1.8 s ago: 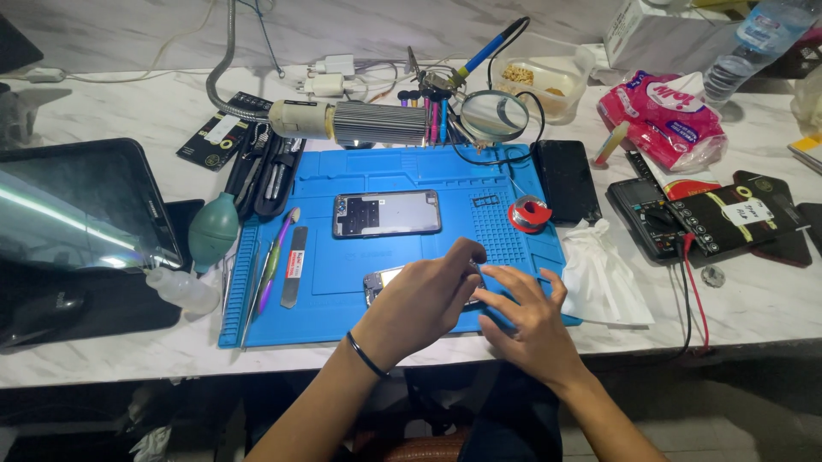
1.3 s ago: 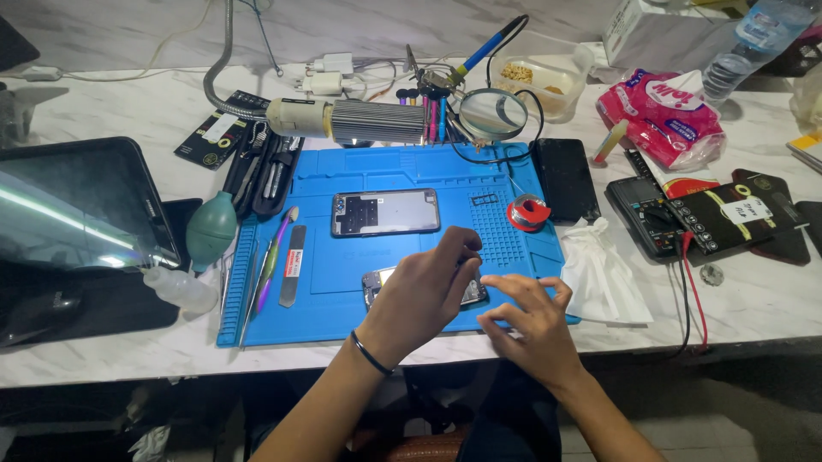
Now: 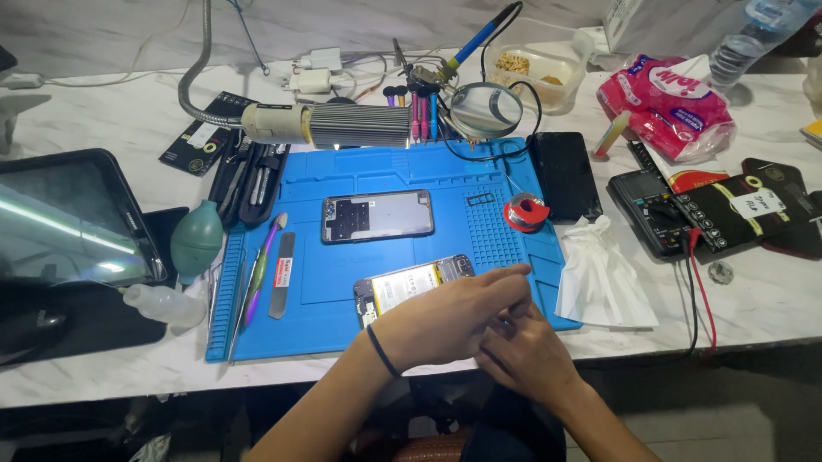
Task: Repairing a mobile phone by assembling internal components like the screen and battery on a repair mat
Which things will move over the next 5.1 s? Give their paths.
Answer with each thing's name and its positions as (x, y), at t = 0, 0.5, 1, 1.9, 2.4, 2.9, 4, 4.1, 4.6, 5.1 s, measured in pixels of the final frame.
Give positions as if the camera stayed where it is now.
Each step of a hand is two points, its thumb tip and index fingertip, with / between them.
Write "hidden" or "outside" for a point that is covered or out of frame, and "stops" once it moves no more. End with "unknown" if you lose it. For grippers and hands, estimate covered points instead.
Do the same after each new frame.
left hand: (492, 331)/(514, 318) (524, 266)/(485, 266) (496, 282)/(482, 267) (510, 275)/(497, 253) (512, 263)/(480, 255) (507, 272)/(481, 257) (477, 286)/(486, 274) (475, 285)/(482, 272) (486, 286)/(491, 273) (349, 246)/(327, 239)
right hand: (477, 348)/(476, 330) (470, 340)/(477, 341) (468, 341)/(472, 335) (474, 340)/(483, 340) (471, 341)/(474, 332) (506, 319)/(509, 327) (493, 307)/(495, 311) (493, 306)/(492, 299) (495, 307)/(493, 296) (503, 301)/(500, 298)

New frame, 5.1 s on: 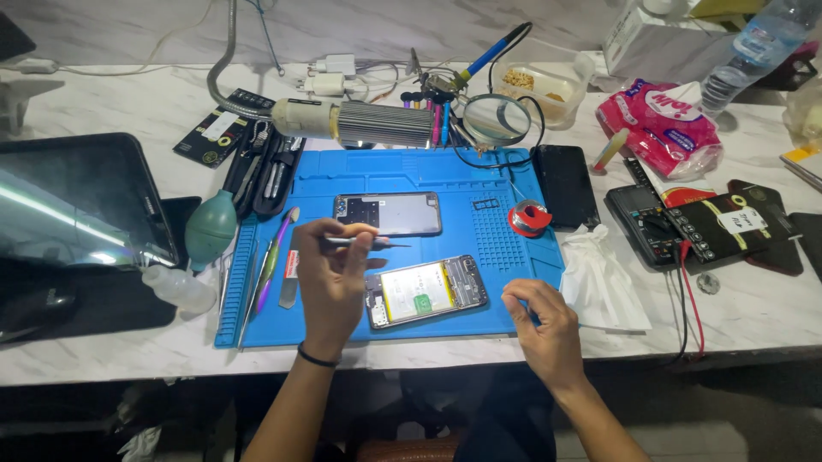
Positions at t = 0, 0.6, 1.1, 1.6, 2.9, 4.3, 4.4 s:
small precision screwdriver: (365, 243) (327, 266) stops
left hand: (365, 238)/(345, 230) (326, 255)/(310, 252) stops
right hand: (507, 299)/(503, 296) (438, 224)/(442, 220) (406, 204)/(406, 202) (415, 203)/(418, 207) (403, 204)/(410, 199) (431, 204)/(428, 203) (446, 206)/(438, 206)

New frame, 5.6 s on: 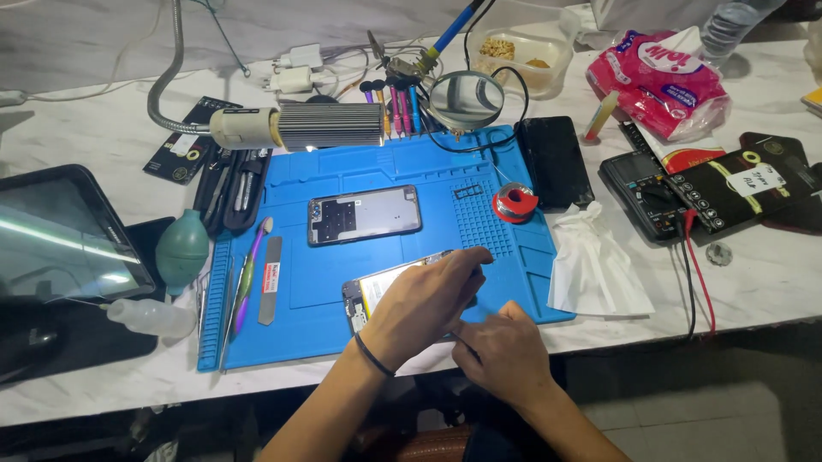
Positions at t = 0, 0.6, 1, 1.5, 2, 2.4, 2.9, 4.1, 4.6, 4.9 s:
left hand: (476, 281)/(484, 259) (481, 277)/(482, 260) (482, 276)/(484, 258) (483, 277)/(483, 259) (487, 288)/(491, 275) (464, 296)/(491, 285) (484, 277)/(485, 267) (478, 282)/(507, 261) (502, 265)/(489, 258) (472, 280)/(487, 252)
right hand: (464, 335)/(452, 326) (463, 336)/(466, 339) (464, 335)/(465, 338) (463, 335)/(466, 338) (465, 336)/(470, 344) (464, 337)/(457, 328) (465, 339)/(459, 330) (476, 344)/(474, 342) (504, 300)/(506, 297) (498, 297)/(491, 293)

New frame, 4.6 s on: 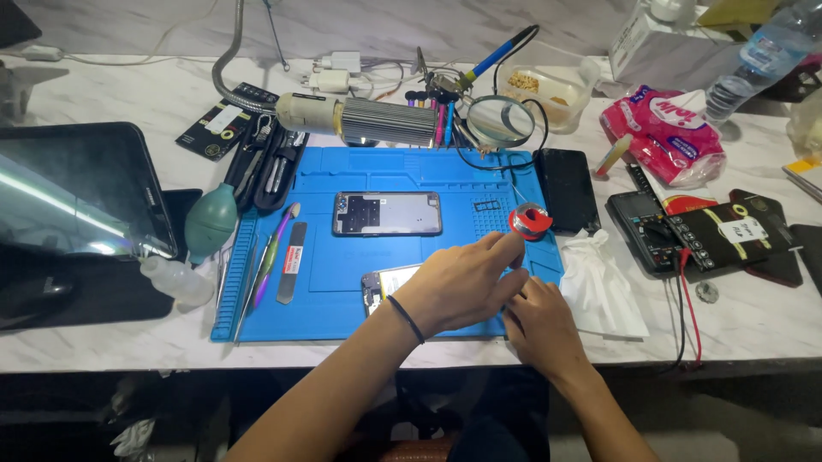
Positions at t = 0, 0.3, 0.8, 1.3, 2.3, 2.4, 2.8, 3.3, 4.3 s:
left hand: (524, 273)/(509, 267) (490, 285)/(507, 261) (499, 285)/(513, 253) (497, 279)/(516, 259) (492, 281)/(505, 268) (492, 282)/(504, 268) (490, 283)/(502, 271) (490, 284)/(505, 272) (487, 295)/(517, 278)
right hand: (510, 312)/(512, 309) (505, 308)/(499, 304) (509, 306)/(501, 310) (507, 307)/(505, 310) (509, 303)/(493, 296) (509, 304)/(494, 296) stops

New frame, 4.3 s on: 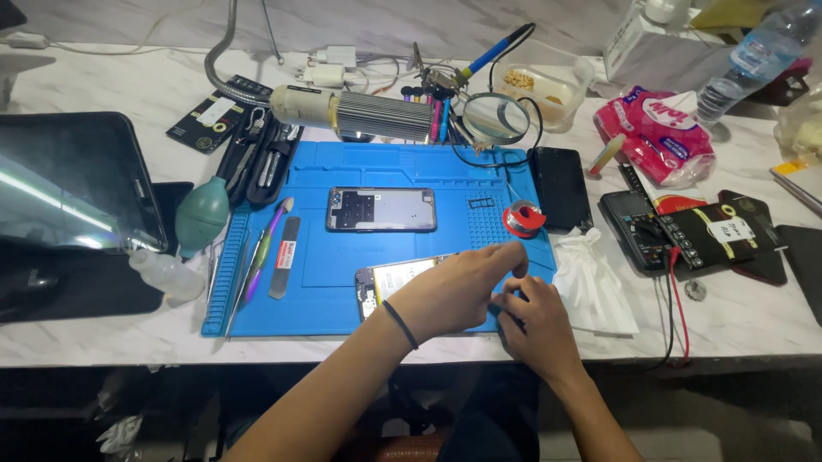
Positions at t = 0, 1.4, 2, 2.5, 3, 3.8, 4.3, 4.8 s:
left hand: (482, 294)/(512, 277) (486, 278)/(500, 265) (496, 277)/(496, 257) (515, 290)/(492, 260) (502, 302)/(501, 269) (478, 265)/(481, 255) (484, 269)/(482, 256) (463, 276)/(483, 261)
right hand: (505, 311)/(493, 299) (497, 318)/(476, 309) (499, 320)/(474, 311) (496, 324)/(485, 318) (495, 322)/(480, 313) (500, 317)/(468, 301) stops

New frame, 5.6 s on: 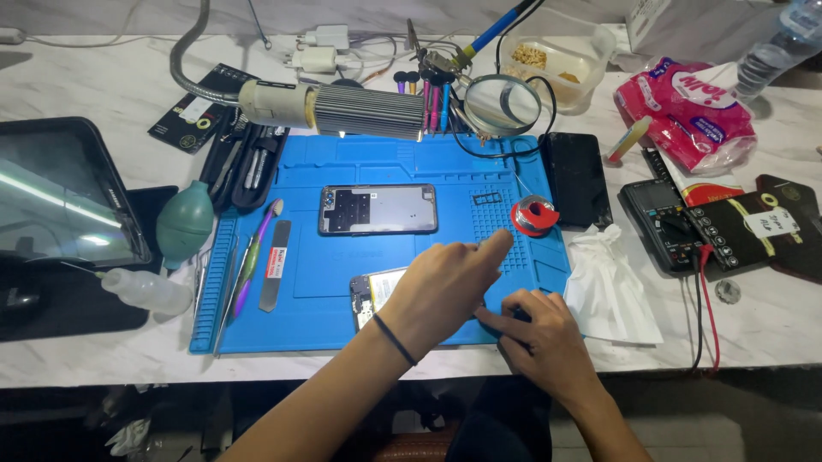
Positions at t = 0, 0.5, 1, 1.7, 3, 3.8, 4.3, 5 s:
left hand: (488, 271)/(494, 256) (507, 264)/(487, 241) (514, 282)/(502, 240) (500, 273)/(488, 243) (486, 267)/(495, 246) (471, 254)/(475, 237) (279, 246)/(261, 219) (269, 241)/(256, 216)
right hand: (510, 329)/(476, 314) (507, 326)/(478, 308) (502, 330)/(476, 315) (505, 323)/(482, 309) (504, 312)/(490, 294) (496, 316)/(512, 325) (497, 307)/(506, 315) (405, 188)/(408, 195)

